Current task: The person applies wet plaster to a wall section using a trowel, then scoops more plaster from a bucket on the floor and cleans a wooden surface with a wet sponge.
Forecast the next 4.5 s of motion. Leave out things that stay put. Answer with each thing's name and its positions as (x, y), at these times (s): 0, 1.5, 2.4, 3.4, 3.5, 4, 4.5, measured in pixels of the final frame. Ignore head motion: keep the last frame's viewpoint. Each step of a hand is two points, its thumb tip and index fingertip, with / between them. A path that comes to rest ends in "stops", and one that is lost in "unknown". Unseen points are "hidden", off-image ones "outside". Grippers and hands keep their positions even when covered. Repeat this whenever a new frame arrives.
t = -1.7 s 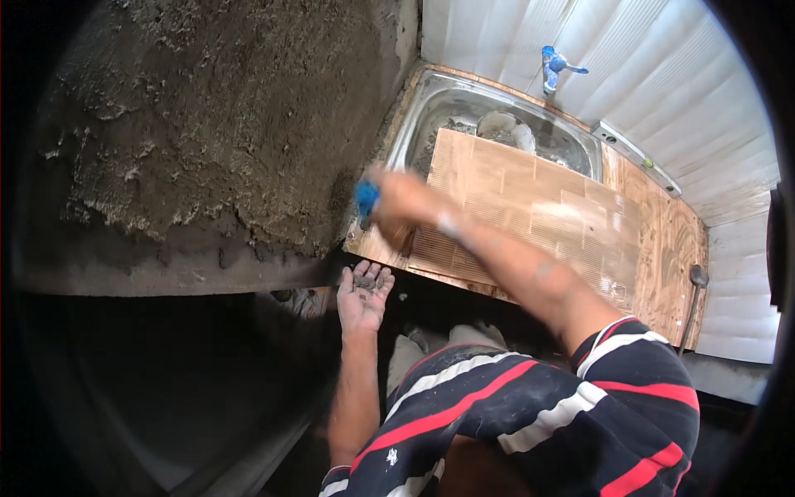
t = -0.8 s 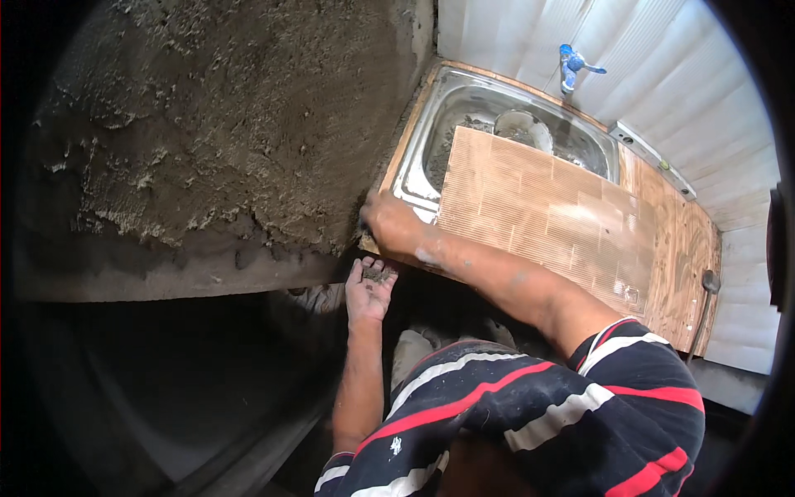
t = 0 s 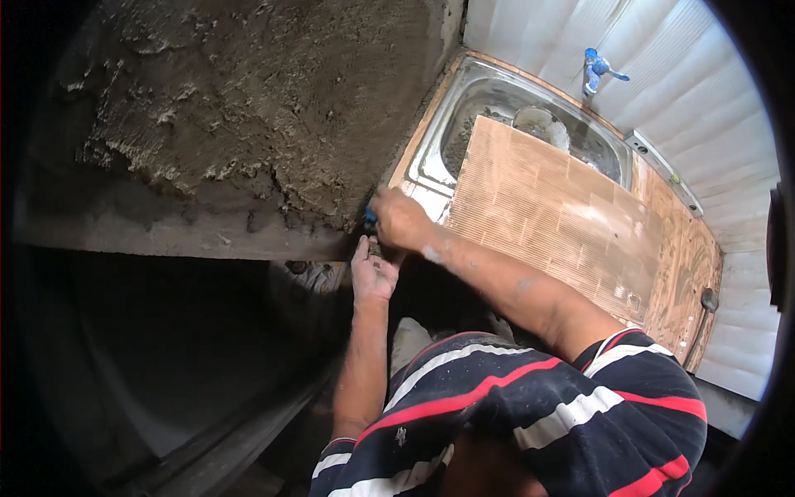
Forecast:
blue sponge: (370, 216) (428, 107) (450, 74) (458, 57) (461, 58) (478, 66) (488, 58)
handful of mortar crumbs: (374, 251) (384, 263) (386, 266) (371, 296) (371, 296) (364, 306) (367, 308)
left hand: (363, 238)/(375, 234) (374, 250)/(382, 248) (375, 253)/(383, 251) (359, 287)/(367, 283) (360, 286)/(368, 282) (354, 296)/(361, 292) (356, 299)/(363, 296)
right hand: (381, 224)/(379, 214) (432, 114)/(428, 106) (454, 77)/(451, 72) (463, 57)/(461, 51) (466, 56)/(463, 52) (486, 65)/(483, 59) (482, 57)/(495, 59)

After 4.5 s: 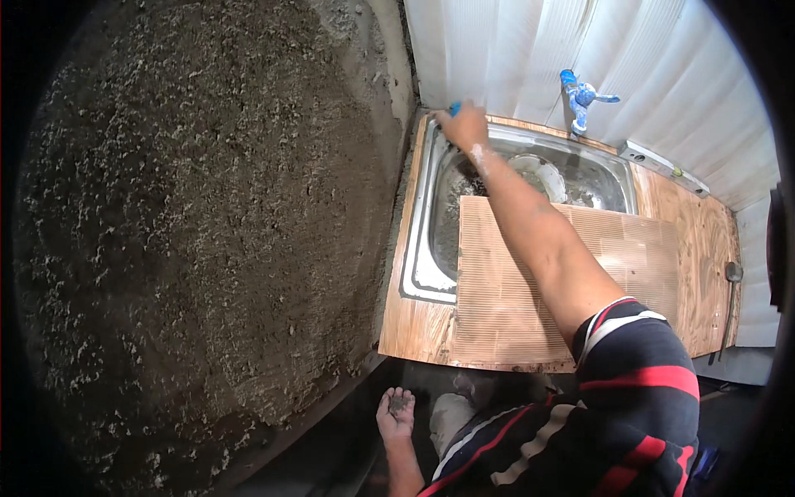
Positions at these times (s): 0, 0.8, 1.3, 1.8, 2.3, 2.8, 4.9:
blue sponge: (455, 111) (403, 193) (376, 338) (477, 412) outside outside (520, 473)
handful of mortar crumbs: (397, 404) (402, 370) (391, 362) (440, 404) hidden hidden hidden
left hand: (385, 396)/(391, 392) (385, 363)/(397, 359) (377, 349)/(389, 349) (437, 391)/(445, 391) (557, 458)/(555, 462) outside/(582, 488) (398, 468)/(386, 459)
right hand: (448, 113)/(462, 109) (416, 199)/(407, 190) (389, 339)/(384, 332) (471, 427)/(467, 411) outside outside (528, 469)/(523, 467)

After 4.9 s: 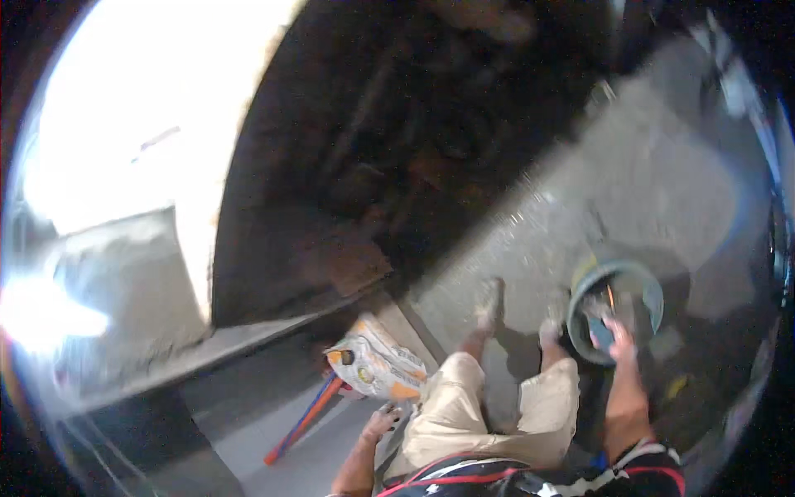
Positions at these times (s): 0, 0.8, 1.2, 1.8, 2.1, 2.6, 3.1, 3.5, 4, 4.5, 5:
blue sponge: (601, 333) (252, 279) (177, 240) (160, 217) (168, 210) (202, 72) (180, 162) (193, 110) (184, 232) (182, 160) (188, 120)
left hand: (400, 411)/(397, 405) (396, 376)/(398, 370) (364, 374)/(368, 370) (396, 393)/(401, 393) (402, 388)/(408, 388) (378, 376)/(383, 376) (361, 356)/(365, 354) (379, 382)/(383, 380) (360, 360)/(365, 356) (388, 394)/(392, 393) (335, 339)/(341, 334)
right hand: (609, 320)/(601, 320) (231, 273)/(237, 234) (184, 249)/(186, 247) (165, 222)/(164, 217) (167, 209)/(170, 204) (198, 85)/(209, 75) (177, 167)/(186, 161) (189, 120)/(194, 111) (181, 246)/(189, 234) (173, 165)/(189, 164) (184, 136)/(195, 122)

